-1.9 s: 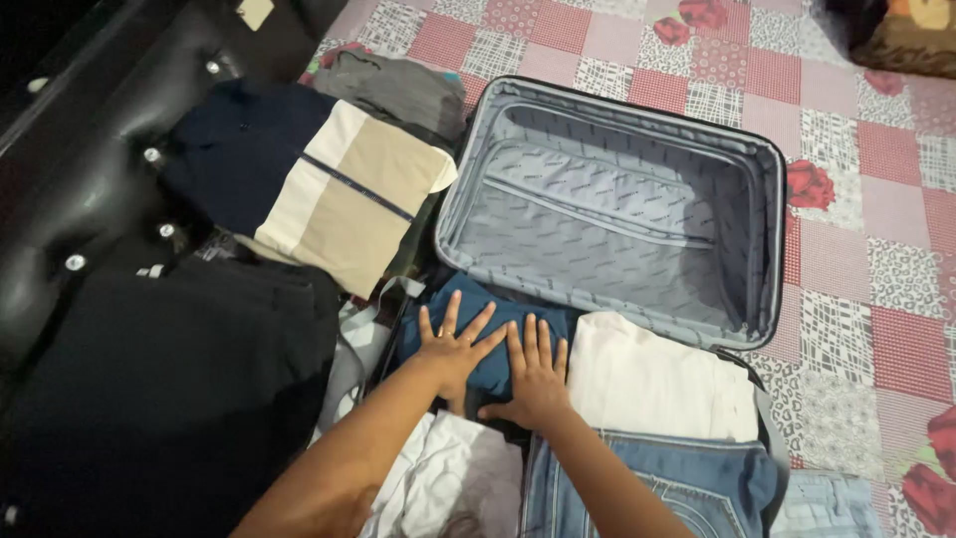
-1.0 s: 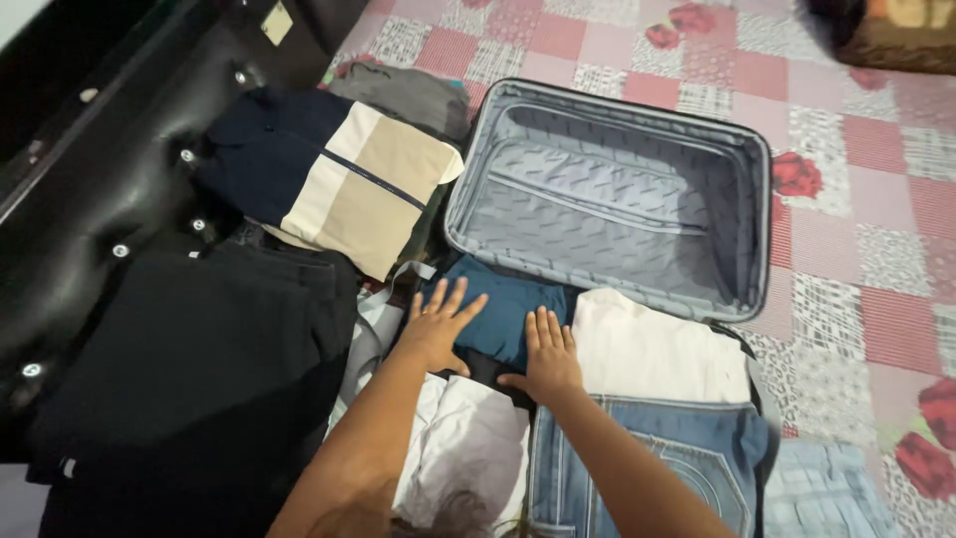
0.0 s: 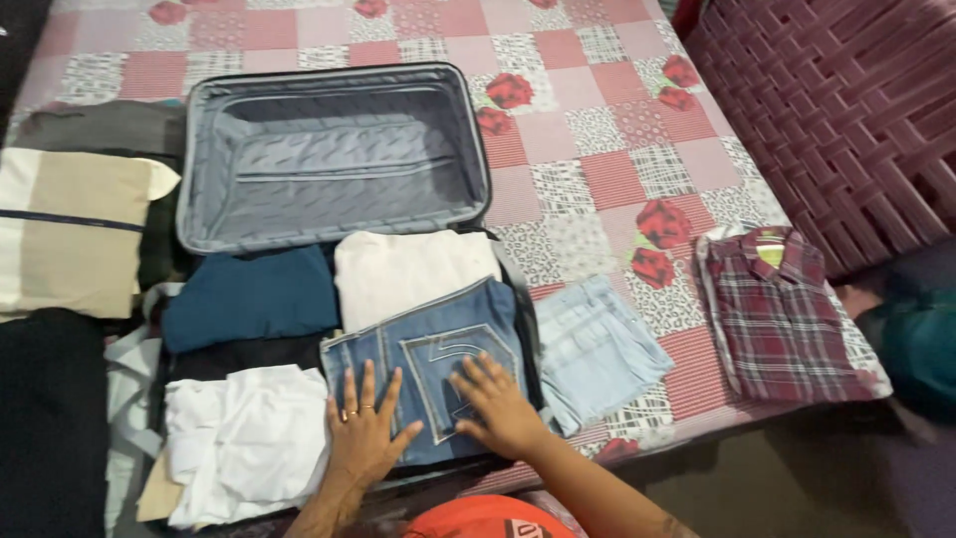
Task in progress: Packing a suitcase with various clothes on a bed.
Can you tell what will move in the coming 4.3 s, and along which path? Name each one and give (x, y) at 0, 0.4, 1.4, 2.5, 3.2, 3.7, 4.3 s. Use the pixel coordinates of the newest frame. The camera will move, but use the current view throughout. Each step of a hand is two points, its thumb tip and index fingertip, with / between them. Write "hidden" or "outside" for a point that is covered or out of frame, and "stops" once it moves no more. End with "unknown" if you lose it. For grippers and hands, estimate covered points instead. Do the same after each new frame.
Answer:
light blue folded jeans: (597, 351) (598, 352) (500, 284) (268, 393) (242, 383) stops
left hand: (417, 423)/(393, 370) (427, 426)/(398, 372) (411, 379)/(403, 363) (259, 516)/(261, 494) (223, 516)/(254, 406) (252, 503)/(262, 406) (245, 434)/(250, 318)
right hand: (463, 426)/(460, 371) (609, 369)/(629, 387) (526, 297)/(516, 269) (329, 410)/(312, 342) (324, 491)/(301, 383) (322, 493)/(301, 384) (344, 418)/(322, 316)

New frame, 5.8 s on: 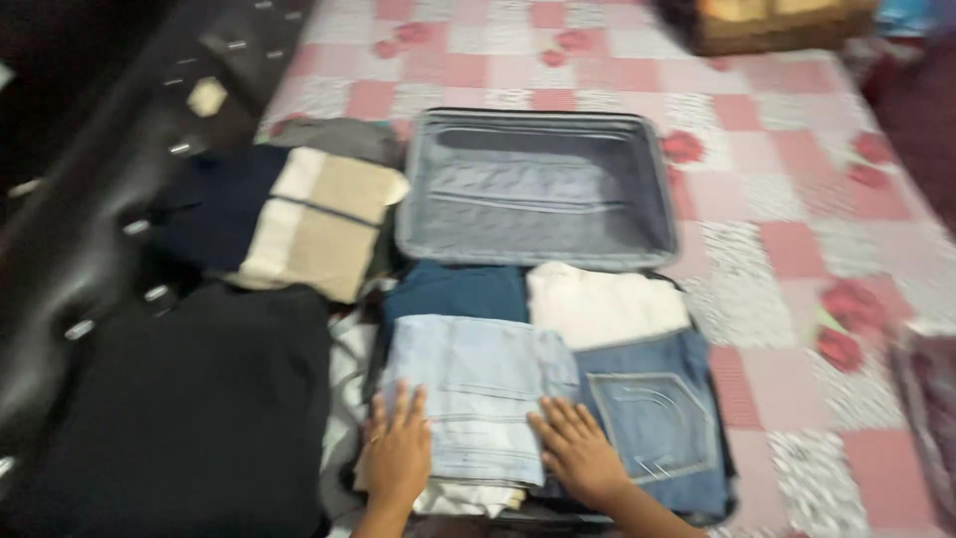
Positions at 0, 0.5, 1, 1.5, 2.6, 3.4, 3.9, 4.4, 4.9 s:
maroon plaid shirt: (929, 411) (929, 411) (929, 411) (929, 411) (911, 426) (779, 436) (750, 446) (757, 415) (751, 389)
left hand: (431, 427)/(418, 389) (564, 444)/(563, 382) (742, 475)/(753, 421) (818, 456)/(830, 438) (760, 460)/(770, 440) (640, 473)/(656, 424) (619, 469)/(643, 417) (594, 469)/(616, 414) (610, 473)/(628, 417)
right hand: (546, 454)/(536, 410) (581, 470)/(599, 415) (749, 451)/(788, 433) (902, 484)/(871, 486) (834, 445)/(829, 448) (702, 457)/(694, 459) (709, 512)/(700, 523) (799, 467)/(784, 466) (799, 357)/(767, 365)

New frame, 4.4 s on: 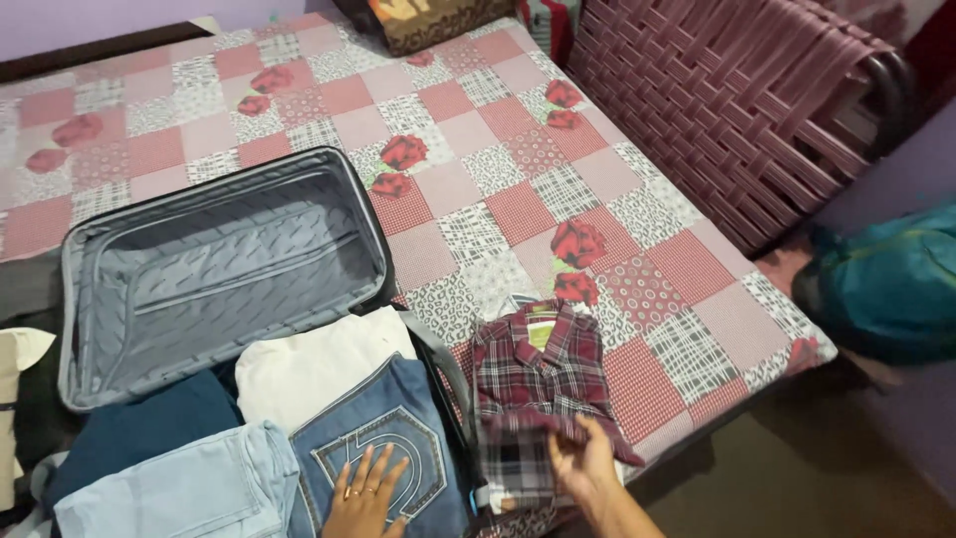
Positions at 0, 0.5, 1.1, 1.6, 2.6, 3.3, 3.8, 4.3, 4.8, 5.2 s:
maroon plaid shirt: (544, 381) (542, 355) (549, 341) (454, 411) (382, 503) (373, 512) (376, 399) (367, 397) (368, 384) (368, 384)
left hand: (401, 522)/(404, 456) (410, 521)/(407, 458) (422, 516)/(411, 456) (391, 454)/(398, 430) outside outside (322, 429)/(316, 417) (349, 461)/(346, 349) (364, 431)/(364, 357) (371, 397)/(367, 361)
right hand: (577, 417)/(568, 421) (553, 315)/(541, 330) (546, 364)/(535, 336) (482, 385)/(470, 386) (409, 477)/(410, 478) (400, 477)/(409, 483) (394, 357)/(419, 338) (398, 436)/(363, 341) (395, 414)/(368, 344) (388, 374)/(367, 343)

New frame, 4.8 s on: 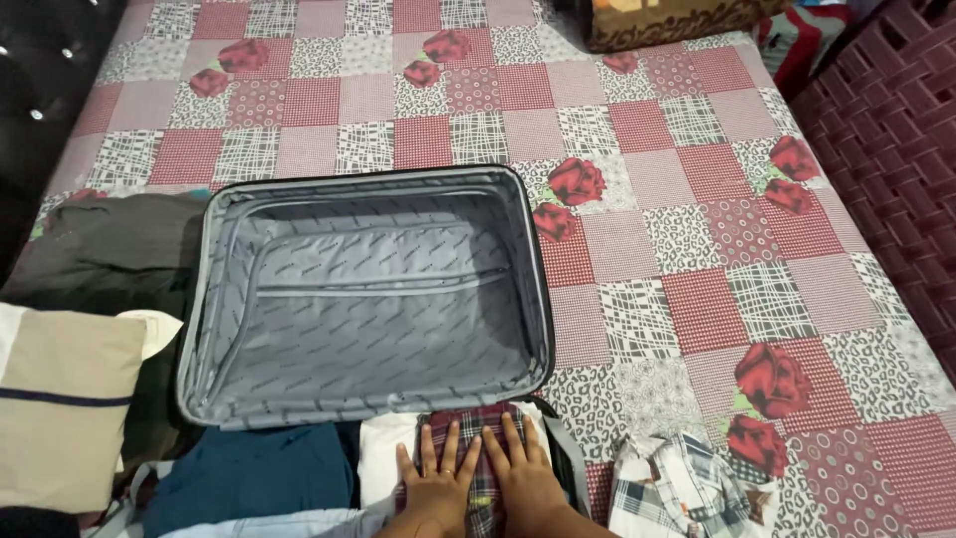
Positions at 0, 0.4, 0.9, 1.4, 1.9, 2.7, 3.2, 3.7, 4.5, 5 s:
white patchwork checked shirt: (690, 493) (690, 493) (690, 493) (690, 493) (690, 493) (690, 493) (690, 493) (690, 493) (660, 502) (657, 457)
left hand: (458, 535)/(476, 437) (473, 488)/(475, 435) (456, 516)/(476, 432) outside/(481, 441) outside/(467, 475) outside outside outside outside outside
right hand: (501, 534)/(490, 431) (495, 461)/(482, 418) (495, 512)/(485, 421) outside/(492, 436) outside/(520, 464) outside outside outside outside (698, 453)/(692, 437)

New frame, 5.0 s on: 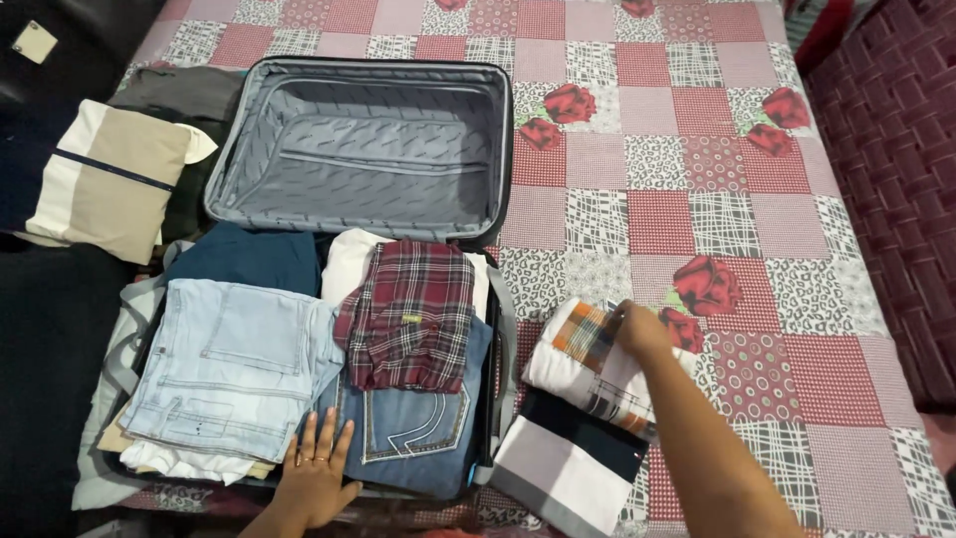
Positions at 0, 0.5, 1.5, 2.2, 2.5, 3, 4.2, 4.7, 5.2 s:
white patchwork checked shirt: (605, 363) (604, 365) (399, 403) (271, 378) (225, 389) (216, 396) (208, 361) stops
left hand: (358, 487)/(348, 420) (353, 482)/(341, 415) (312, 391)/(360, 393) (238, 413)/(252, 385) (236, 449)/(247, 446) (164, 435)/(202, 329) (203, 456)/(246, 355) (181, 458)/(222, 345) (254, 440)/(251, 338)
right hand: (620, 328)/(619, 317) (564, 420)/(579, 353) (457, 398)/(442, 400) (269, 371)/(313, 315) (218, 348)/(204, 320) (240, 452)/(235, 336) (292, 415)/(255, 346) (264, 452)/(258, 351) (339, 455)/(332, 403)

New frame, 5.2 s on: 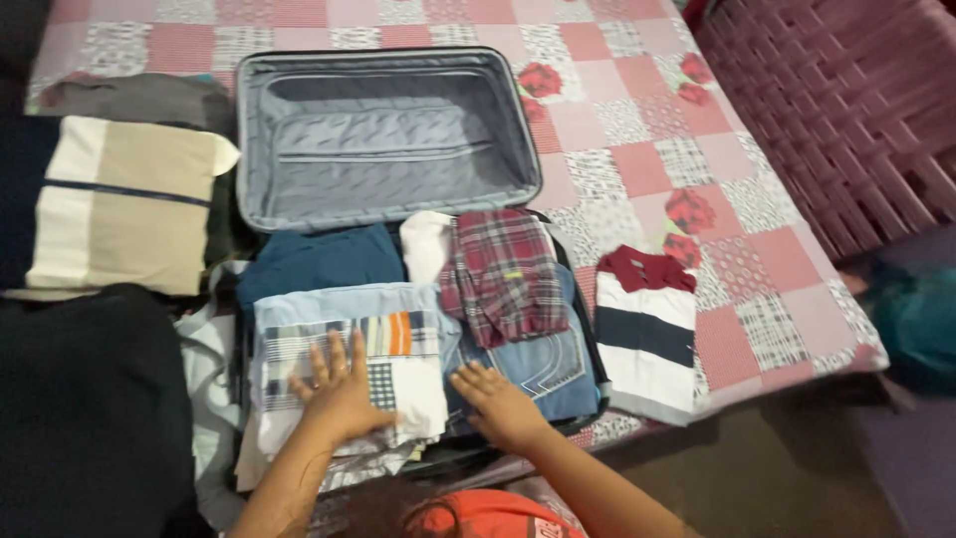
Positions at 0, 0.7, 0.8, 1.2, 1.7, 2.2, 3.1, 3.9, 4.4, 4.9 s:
striped polo shirt with maroon collar: (645, 333) (645, 333) (645, 333) (645, 333) (634, 310) (633, 294) (649, 300) (511, 370) (518, 361) (504, 370)
left hand: (394, 430)/(352, 337) (399, 366)/(370, 317) (414, 356)/(378, 308) (596, 377)/(610, 326) (602, 367)/(600, 369) (597, 301)/(603, 292) (644, 280)/(618, 267) (484, 364)/(435, 348) (515, 425)/(505, 326) (491, 442)/(492, 341)
right hand: (474, 421)/(454, 376) (614, 418)/(610, 363) (611, 414)/(612, 363) (632, 397)/(612, 374) (661, 400)/(652, 383) (669, 319)/(663, 320) (674, 308)/(661, 312) (544, 357)/(536, 367) (540, 416)/(530, 316) (534, 429)/(515, 333)

